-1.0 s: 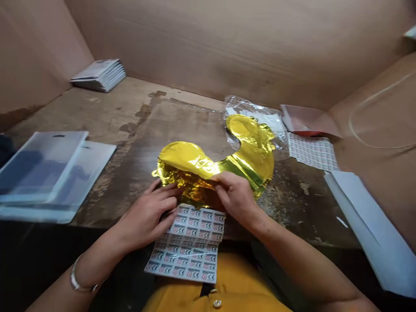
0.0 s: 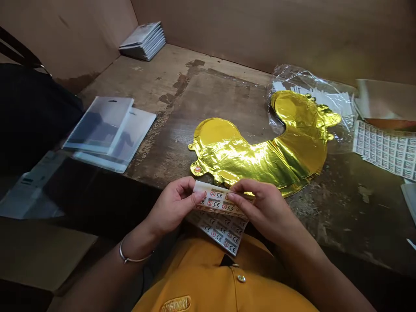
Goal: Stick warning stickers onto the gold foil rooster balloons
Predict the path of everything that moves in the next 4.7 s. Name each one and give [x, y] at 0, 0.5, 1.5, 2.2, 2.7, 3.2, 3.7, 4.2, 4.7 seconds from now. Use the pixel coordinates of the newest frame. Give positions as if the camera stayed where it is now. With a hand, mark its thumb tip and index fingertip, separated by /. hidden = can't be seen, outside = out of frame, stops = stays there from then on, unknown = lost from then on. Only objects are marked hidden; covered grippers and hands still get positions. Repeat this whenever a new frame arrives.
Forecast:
sheet of CE warning stickers: [218, 215] [221, 217] [214, 227] [216, 225] [216, 225] [215, 224] [222, 221] [218, 214] [215, 212]
small CE warning sticker: [217, 195] [215, 192] [213, 195] [214, 196] [216, 197] [220, 194] [212, 197] [227, 168] [212, 161]
left hand: [208, 193]/[201, 198] [209, 199]/[214, 194] [209, 204]/[214, 201] [209, 202]/[215, 202] [210, 204]/[212, 201] [207, 201]/[216, 200] [211, 205]/[217, 208] [202, 199]/[195, 168] [200, 191]/[199, 190]
right hand: [228, 195]/[229, 200] [224, 191]/[228, 199] [213, 202]/[213, 202] [215, 201]/[214, 199] [218, 196]/[216, 200] [220, 198]/[218, 199] [215, 199]/[215, 197] [226, 171]/[227, 174] [212, 159]/[216, 165]

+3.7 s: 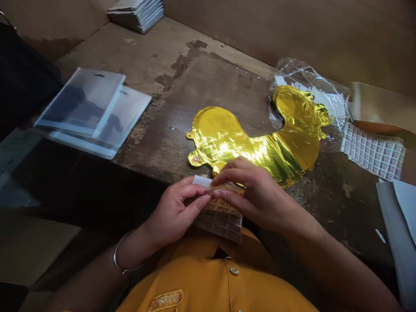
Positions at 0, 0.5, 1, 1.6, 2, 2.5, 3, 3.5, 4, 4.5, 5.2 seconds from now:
sheet of CE warning stickers: [220, 212] [215, 205] [212, 206] [212, 206] [211, 207] [210, 205] [208, 206] [207, 205] [161, 162] [115, 120] [115, 120]
small CE warning sticker: [213, 188] [231, 159] [212, 151] [204, 152] stops
left hand: [211, 196]/[217, 200] [200, 190]/[194, 157] [198, 182]/[196, 181] [198, 181]/[196, 181] [197, 181]/[196, 181] [198, 180]/[199, 177] [198, 181]/[200, 176] [198, 183]/[197, 179] [140, 123]/[132, 102] unknown
right hand: [216, 190]/[216, 188] [230, 161]/[230, 165] [213, 149]/[215, 156] [207, 152]/[209, 159] [208, 153]/[210, 160] [211, 147]/[221, 147] [216, 163]/[208, 159] [218, 158]/[218, 163] [233, 160]/[230, 164] [211, 166]/[208, 167] [212, 164]/[209, 165]

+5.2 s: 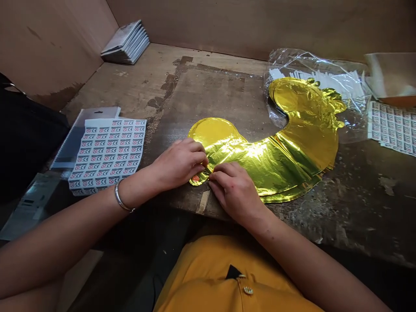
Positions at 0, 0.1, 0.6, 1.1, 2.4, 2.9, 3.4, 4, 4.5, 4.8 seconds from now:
left hand: [205, 166]/[205, 166] [205, 166]/[204, 166] [204, 167]/[204, 165] [203, 165]/[202, 165] [194, 165]/[195, 166] [201, 165]/[201, 166] [199, 166]/[198, 168] [197, 167]/[197, 168] [193, 177]/[195, 167] [195, 193]/[202, 180]
right hand: [210, 180]/[209, 181] [211, 180]/[209, 181] [211, 180]/[209, 181] [211, 180]/[209, 181] [211, 182]/[213, 181] [212, 180]/[211, 183] [212, 179]/[211, 183] [204, 173]/[205, 178] [212, 162]/[214, 166] [209, 166]/[211, 172]

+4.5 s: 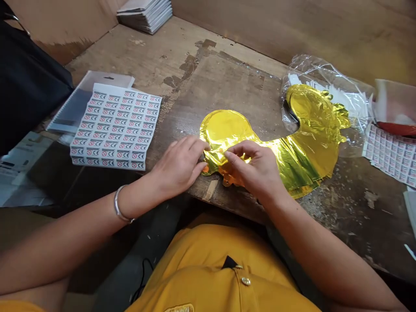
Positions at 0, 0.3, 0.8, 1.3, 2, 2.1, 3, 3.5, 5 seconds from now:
small CE warning sticker: [222, 153] [218, 158] [212, 158] [212, 159] [213, 156] [213, 156] [223, 163] [224, 161] [212, 159]
left hand: [204, 164]/[207, 154] [204, 180]/[213, 168] [204, 178]/[211, 169] [203, 178]/[210, 168] [203, 166]/[205, 158] [204, 160]/[201, 149] [214, 150]/[216, 154] [220, 157]/[215, 165] [205, 176]/[212, 170]
right hand: [229, 151]/[229, 156] [222, 156]/[223, 162] [215, 158]/[217, 165] [215, 158]/[216, 166] [226, 161]/[221, 157] [223, 165]/[219, 163] [234, 170]/[230, 167] [232, 160]/[231, 161] [216, 158]/[220, 169]

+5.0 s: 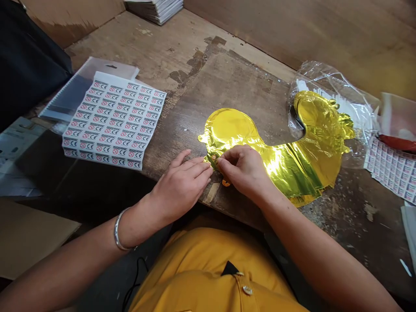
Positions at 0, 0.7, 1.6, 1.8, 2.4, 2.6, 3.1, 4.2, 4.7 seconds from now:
gold foil rooster balloon: [276, 166] [276, 166] [288, 170] [289, 170] [296, 173] [312, 178] [301, 157] [317, 137] [347, 134]
left hand: [208, 178]/[215, 172] [206, 180]/[214, 174] [211, 156]/[208, 158] [214, 154]/[212, 148] [220, 142]/[213, 132] [228, 145]/[223, 142] [250, 173]/[263, 158] [251, 175]/[262, 155] [257, 179]/[265, 159]
right hand: [220, 160]/[223, 171] [220, 161]/[225, 167] [230, 160]/[230, 156] [229, 167]/[232, 159] [240, 166]/[237, 172] [252, 154]/[254, 170] [267, 177]/[265, 163] [328, 139]/[322, 138] [322, 150]/[316, 143]

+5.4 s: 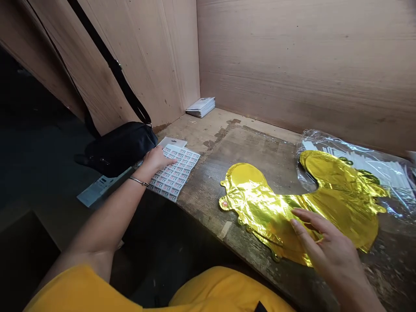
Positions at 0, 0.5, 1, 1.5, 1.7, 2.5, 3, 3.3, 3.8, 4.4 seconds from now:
sheet of CE warning stickers: [173, 171] [198, 200] [230, 250] [226, 258] [225, 256] [229, 254] [230, 256] [233, 262] [231, 261] [233, 259]
left hand: [176, 162]/[165, 152] [193, 181]/[188, 176] [229, 228]/[223, 213] [225, 239]/[217, 238] [226, 242]/[221, 243] [232, 233]/[227, 242] [235, 238]/[231, 250] [235, 238]/[230, 249] [234, 242]/[231, 251] [235, 238]/[229, 247]
right hand: [294, 221]/[291, 214] [273, 232]/[270, 206] [255, 228]/[252, 229] [241, 228]/[240, 233] [243, 228]/[243, 236] [238, 237]/[235, 234] [235, 239]/[234, 241] [242, 238]/[239, 240] [236, 241]/[234, 245] [243, 238]/[240, 240]

